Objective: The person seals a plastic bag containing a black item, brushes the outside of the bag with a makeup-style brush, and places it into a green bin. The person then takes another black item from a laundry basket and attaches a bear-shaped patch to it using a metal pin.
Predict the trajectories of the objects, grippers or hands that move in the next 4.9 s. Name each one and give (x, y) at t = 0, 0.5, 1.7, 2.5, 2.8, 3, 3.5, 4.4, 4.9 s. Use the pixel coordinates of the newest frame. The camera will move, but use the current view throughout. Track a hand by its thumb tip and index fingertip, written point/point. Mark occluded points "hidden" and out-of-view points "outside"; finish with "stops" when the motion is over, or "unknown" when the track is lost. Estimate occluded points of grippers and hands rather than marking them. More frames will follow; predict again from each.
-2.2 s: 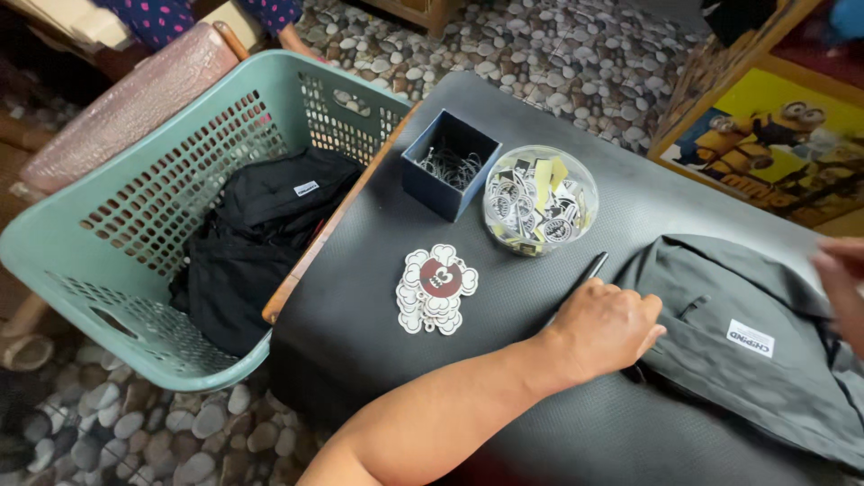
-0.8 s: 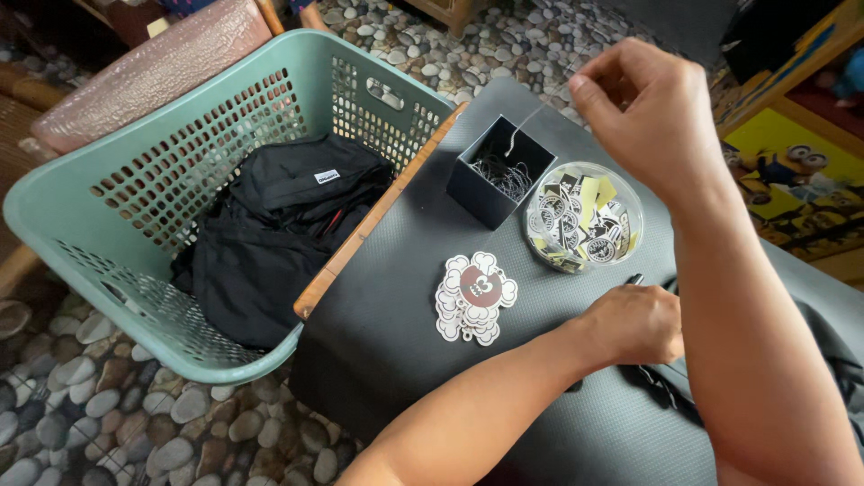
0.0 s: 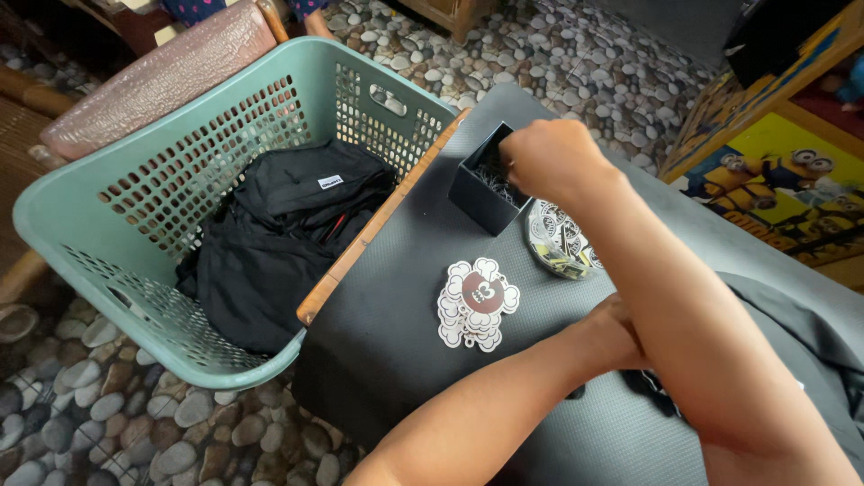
thin metal ball chain: hidden hidden hidden (515, 152) (515, 145) (526, 124) (500, 152) (499, 153) hidden
left hand: (681, 347)/(659, 339) (669, 339)/(653, 338) (666, 339)/(649, 337) (666, 350)/(657, 342) (671, 341)/(663, 340) (688, 339)/(667, 342) (666, 347)/(657, 340) (660, 340)/(657, 334) (686, 328)/(683, 334)
right hand: (517, 173)/(517, 168) (497, 177)/(504, 174) (512, 195)/(513, 188) (532, 148)/(519, 141) (551, 133)/(532, 119) (566, 118)/(522, 111) (529, 151)/(524, 150) (536, 148)/(527, 146) (557, 252)/(529, 229)

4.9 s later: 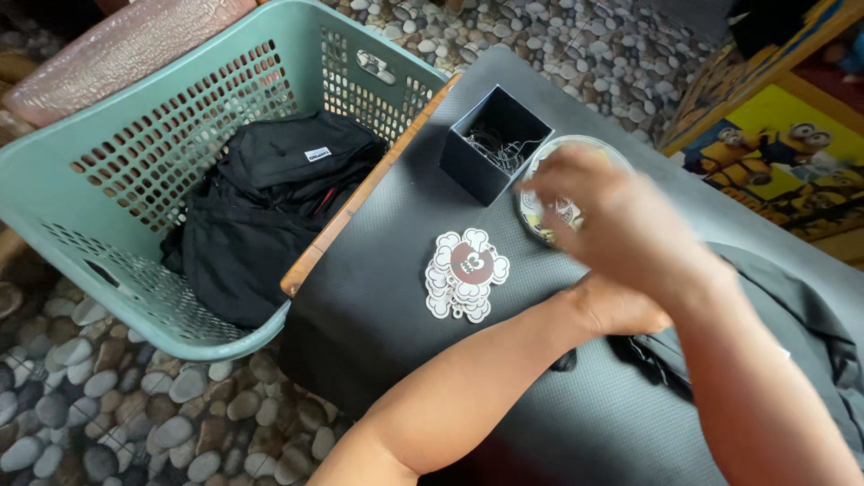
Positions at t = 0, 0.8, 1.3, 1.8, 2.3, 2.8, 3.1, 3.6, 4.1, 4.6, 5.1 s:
bear-shaped brown and white patch: (473, 262) (468, 262) (483, 249) (734, 259) (750, 284) (730, 265) (730, 281) (720, 283) (711, 288) (727, 290) (729, 303)
thin metal ball chain: hidden hidden (516, 186) (630, 231) (747, 276) outside (773, 339) (759, 322) (750, 319) (768, 337) (787, 357)
left hand: (676, 295)/(673, 302) (695, 307)/(671, 311) (662, 307)/(652, 286) (685, 275)/(683, 279) (740, 286)/(734, 285) (711, 279)/(701, 271) (711, 287)/(700, 286) (708, 286)/(696, 285) (708, 295)/(684, 280) (707, 292)/(693, 280) (720, 312)/(696, 289)
right hand: (547, 216)/(519, 193) (461, 286)/(484, 225) (509, 219)/(503, 224) (793, 273)/(787, 283) (794, 325)/(783, 307) outside (786, 334)/(796, 325) (759, 332)/(768, 336) (744, 333)/(751, 324) (737, 344)/(759, 320) (754, 334)/(748, 336)

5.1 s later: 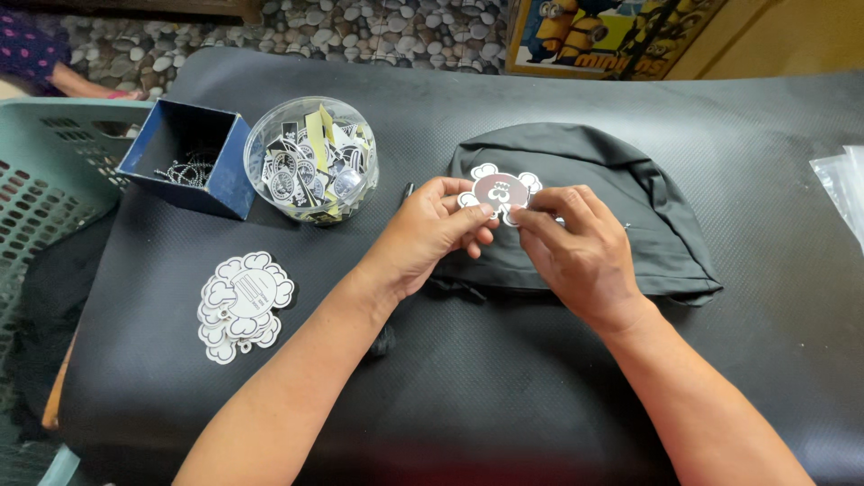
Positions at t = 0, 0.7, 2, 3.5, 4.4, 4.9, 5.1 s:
bear-shaped brown and white patch: (501, 192) (489, 167) (503, 177) (493, 181) (502, 176) (497, 178) (487, 184)
thin metal ball chain: (559, 219) (536, 199) (508, 207) (493, 216) stops
left hand: (492, 206)/(480, 191) (474, 191)/(469, 177) (491, 202)/(485, 202) (485, 206)/(479, 214) (499, 216)/(496, 200) (490, 219)/(496, 207) (483, 221)/(489, 218)
right hand: (526, 212)/(518, 218) (540, 209)/(552, 183) (522, 205)/(523, 203) (502, 216)/(496, 213) (507, 210)/(505, 205) (508, 209)/(505, 209) (513, 205)/(514, 208)

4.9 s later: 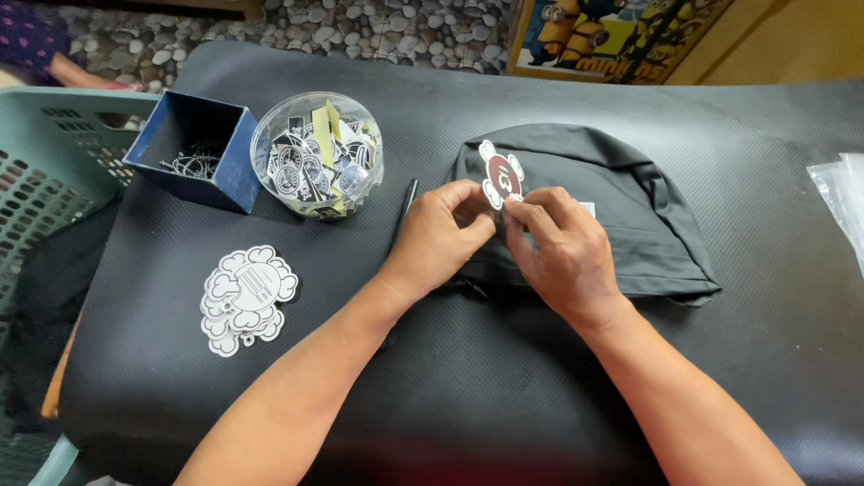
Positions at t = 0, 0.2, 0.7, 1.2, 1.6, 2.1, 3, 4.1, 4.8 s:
bear-shaped brown and white patch: (502, 177) (492, 183) (499, 173) (487, 174) (494, 186) (495, 199) (486, 211) stops
thin metal ball chain: (500, 208) (499, 208) (495, 209) (519, 196) (509, 207) (485, 237) (575, 245) hidden hidden
left hand: (495, 218)/(501, 206) (487, 219)/(494, 216) (470, 218)/(479, 217) (453, 209)/(464, 204) (452, 222)/(470, 219) (471, 243)/(476, 224) (446, 271)/(435, 247) (457, 247)/(443, 254) (455, 241)/(440, 250)
right hand: (513, 207)/(511, 207) (518, 204)/(519, 206) (508, 217)/(510, 204) (545, 205)/(542, 192) (550, 205)/(551, 202) (487, 252)/(499, 240) (474, 285)/(491, 280) (482, 267)/(492, 247) (483, 262)/(486, 252)

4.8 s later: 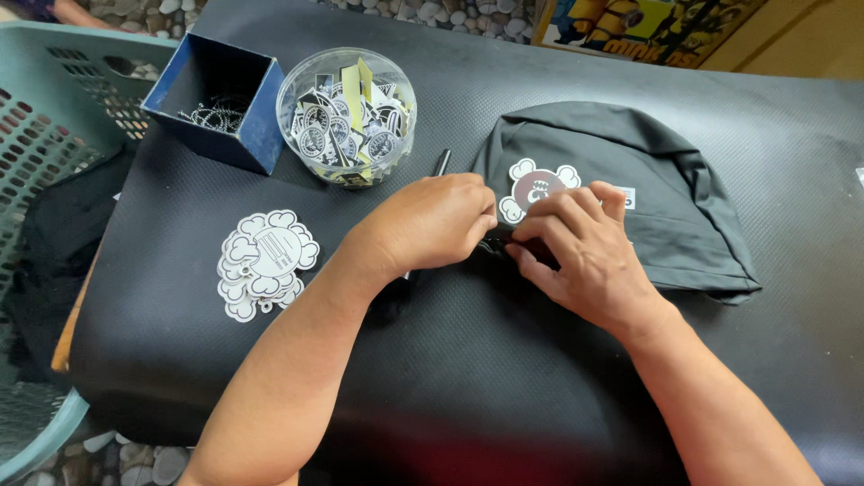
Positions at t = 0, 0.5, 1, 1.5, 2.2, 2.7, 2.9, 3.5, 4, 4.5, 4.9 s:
thin metal ball chain: hidden (621, 237) (613, 230) (613, 231) (620, 234) hidden hidden hidden hidden hidden (516, 189)
left hand: (488, 219)/(470, 228) (490, 227)/(485, 221) (488, 234)/(494, 232) (496, 247)/(488, 237) (496, 247)/(493, 232) (510, 226)/(504, 219) (517, 213)/(510, 212) (507, 191)/(516, 192) (523, 205)/(535, 205) (517, 204)/(519, 207) (511, 188)/(512, 188)
right hand: (515, 243)/(521, 233) (504, 254)/(516, 245) (502, 249)/(517, 239) (507, 241)/(518, 238) (515, 235)/(524, 228) (524, 228)/(530, 213) (527, 221)/(537, 208) (519, 215)/(536, 201) (519, 205)/(539, 199) (508, 206)/(531, 198) (541, 199)/(541, 194)

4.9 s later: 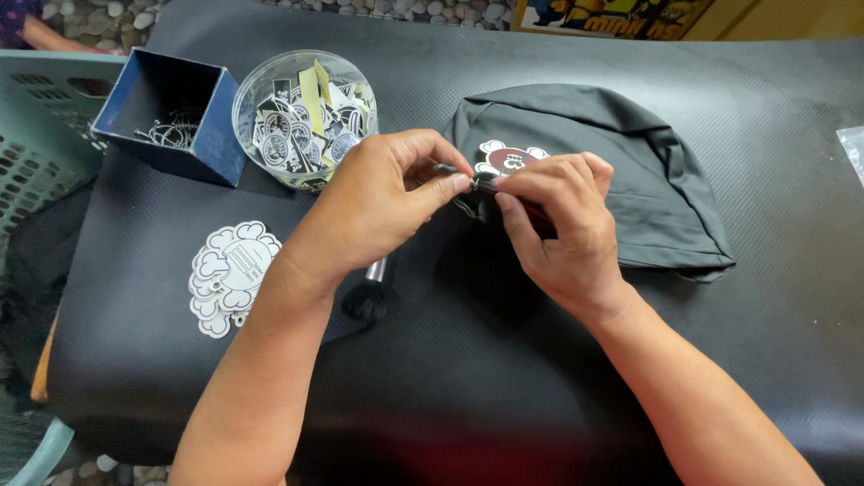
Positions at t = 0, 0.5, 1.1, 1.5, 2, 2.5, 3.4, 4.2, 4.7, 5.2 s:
bear-shaped brown and white patch: (510, 165) (510, 165) (510, 165) (510, 165) (510, 165) (510, 165) (492, 185) (492, 199) (488, 208) (492, 209)
thin metal ball chain: (475, 184) (482, 187) (482, 189) (485, 192) (482, 195) (480, 193) (476, 211) (524, 208) (511, 205) (517, 198)
left hand: (470, 183)/(471, 183) (473, 187)/(476, 188) (475, 189)/(478, 190) (479, 199)/(480, 201) (472, 198)/(475, 199) (472, 201)/(474, 203) (464, 216)/(457, 213) (463, 220)/(454, 225) (487, 191)/(485, 193) (510, 188)/(512, 186)
right hand: (502, 192)/(501, 187) (502, 194)/(510, 200) (495, 194)/(500, 200) (488, 198)/(500, 198) (483, 199)/(498, 198) (484, 193)/(484, 183) (483, 195)/(489, 193) (543, 224)/(551, 206) (531, 202)/(521, 190) (522, 200)/(529, 189)

